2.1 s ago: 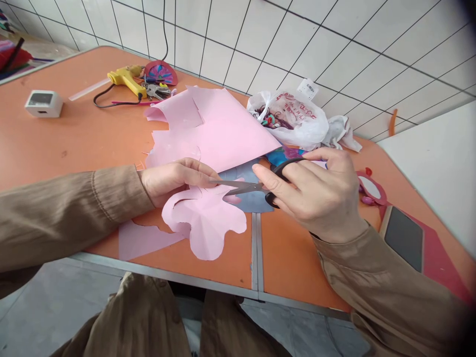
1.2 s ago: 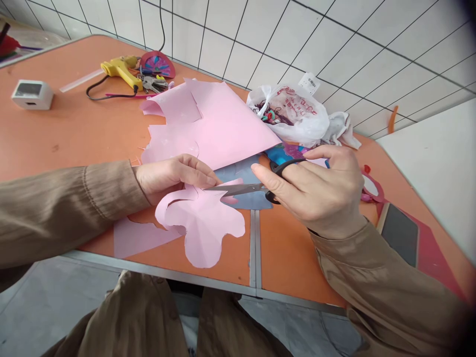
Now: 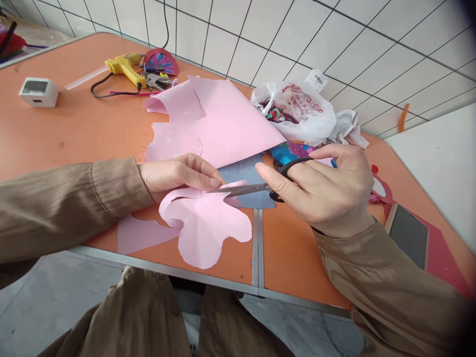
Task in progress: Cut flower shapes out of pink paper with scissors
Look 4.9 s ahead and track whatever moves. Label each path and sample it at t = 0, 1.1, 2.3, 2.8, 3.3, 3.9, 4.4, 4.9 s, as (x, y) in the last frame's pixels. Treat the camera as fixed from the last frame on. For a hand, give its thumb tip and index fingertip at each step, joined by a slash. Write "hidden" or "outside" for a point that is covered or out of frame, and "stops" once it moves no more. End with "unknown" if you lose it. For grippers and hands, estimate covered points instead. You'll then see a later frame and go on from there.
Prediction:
left hand: (222, 188)/(229, 198) (223, 191)/(228, 201) (224, 195)/(231, 203) (226, 194)/(234, 203) (227, 196)/(236, 205) (225, 191)/(234, 202) (223, 191)/(230, 201) (222, 190)/(231, 200)

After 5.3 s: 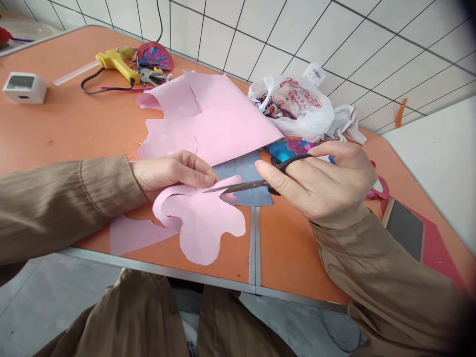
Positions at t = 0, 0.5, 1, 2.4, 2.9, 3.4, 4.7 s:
black-handled scissors: (263, 182) (264, 179) (264, 179) (264, 176) (273, 165) (270, 159) (286, 131)
pink paper flower cutout: (202, 216) (204, 209) (207, 206) (208, 201) (217, 182) (218, 175) (216, 182)
left hand: (219, 186)/(217, 198) (220, 182)/(206, 192) (224, 182)/(210, 189) (223, 178)/(218, 186) (225, 164)/(221, 174) (224, 158)/(209, 177) (229, 171)/(217, 177)
right hand: (276, 156)/(254, 164) (277, 158)/(263, 161) (275, 156)/(262, 162) (271, 158)/(254, 166) (286, 153)/(263, 153) (291, 147)/(270, 146) (243, 160)/(251, 136)

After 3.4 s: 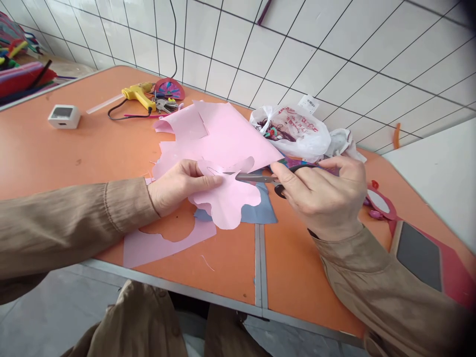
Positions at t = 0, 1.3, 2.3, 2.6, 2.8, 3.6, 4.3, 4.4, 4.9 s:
black-handled scissors: (272, 178) (285, 157) (282, 160) (335, 166) (299, 203) (260, 200) (252, 207) (251, 206) (245, 202)
pink paper flower cutout: (225, 193) (223, 200) (222, 197) (221, 187) (213, 173) (214, 185) (217, 199) stops
left hand: (231, 179)/(217, 195) (236, 190)/(224, 195) (231, 194)/(227, 189) (229, 178)/(224, 172) (223, 164)/(221, 149) (228, 176)/(226, 154) (229, 191)/(228, 145) (229, 190)/(228, 146) (229, 185)/(224, 146)
right hand: (291, 169)/(272, 167) (248, 181)/(255, 159) (249, 183)/(254, 163) (347, 198)/(280, 184) (347, 229)/(273, 231) (274, 213)/(247, 220) (256, 224)/(238, 226) (254, 225)/(237, 227) (235, 226)/(237, 225)

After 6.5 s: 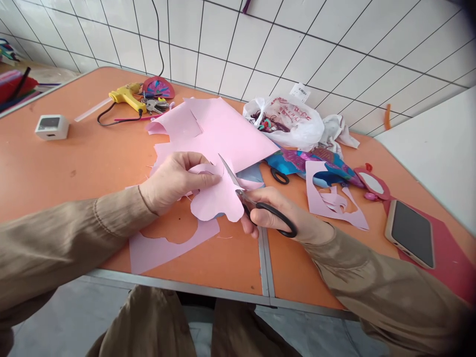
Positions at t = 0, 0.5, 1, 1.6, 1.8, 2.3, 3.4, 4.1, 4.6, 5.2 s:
left hand: (222, 181)/(207, 180) (227, 177)/(214, 172) (226, 174)/(218, 149) (224, 175)/(218, 149) (223, 175)/(217, 149) (223, 175)/(217, 150) stops
right hand: (247, 215)/(237, 221) (246, 215)/(236, 219) (249, 217)/(230, 217) (244, 221)/(229, 216) (243, 219)/(227, 214) (242, 221)/(229, 215) (240, 217)/(231, 216) (240, 216)/(231, 216) (239, 214)/(238, 221) (241, 214)/(242, 222)

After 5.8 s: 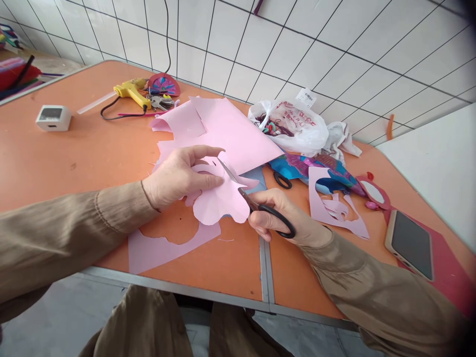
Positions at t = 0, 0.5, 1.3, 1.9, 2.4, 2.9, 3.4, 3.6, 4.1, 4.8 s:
left hand: (227, 181)/(223, 155) (227, 183)/(226, 158) (227, 185)/(225, 156) (229, 185)/(226, 157) (230, 186)/(225, 157) (228, 185)/(225, 158) (230, 184)/(226, 158) (228, 184)/(226, 157) (231, 180)/(228, 161) (227, 181)/(211, 187)
right hand: (245, 217)/(242, 224) (246, 216)/(250, 223) (246, 217)/(254, 223) (246, 216)/(253, 223) (244, 215)/(249, 223) (245, 215)/(246, 221) (244, 213)/(243, 222) (243, 214)/(241, 221) (243, 214)/(245, 222) (252, 217)/(247, 224)

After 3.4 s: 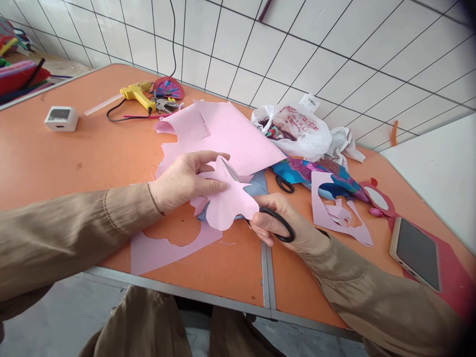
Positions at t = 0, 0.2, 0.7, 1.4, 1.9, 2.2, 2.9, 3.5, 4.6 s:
pink paper flower cutout: (226, 197) (226, 197) (225, 197) (227, 201) (224, 195) (224, 200) (222, 200) (229, 207) (232, 207)
left hand: (233, 187)/(229, 161) (232, 187)/(229, 160) (235, 183)/(231, 164) (230, 184)/(214, 189) (233, 179)/(216, 188) (232, 180)/(214, 192) (231, 177)/(217, 186) (239, 185)/(220, 196) (239, 186)/(216, 198)
right hand: (247, 216)/(245, 225) (247, 217)/(243, 224) (246, 217)/(247, 225) (255, 220)/(250, 228) (260, 218)/(252, 226) (248, 223)/(248, 228) (245, 225)/(244, 226) (243, 223)/(245, 229) (245, 234)/(251, 230)

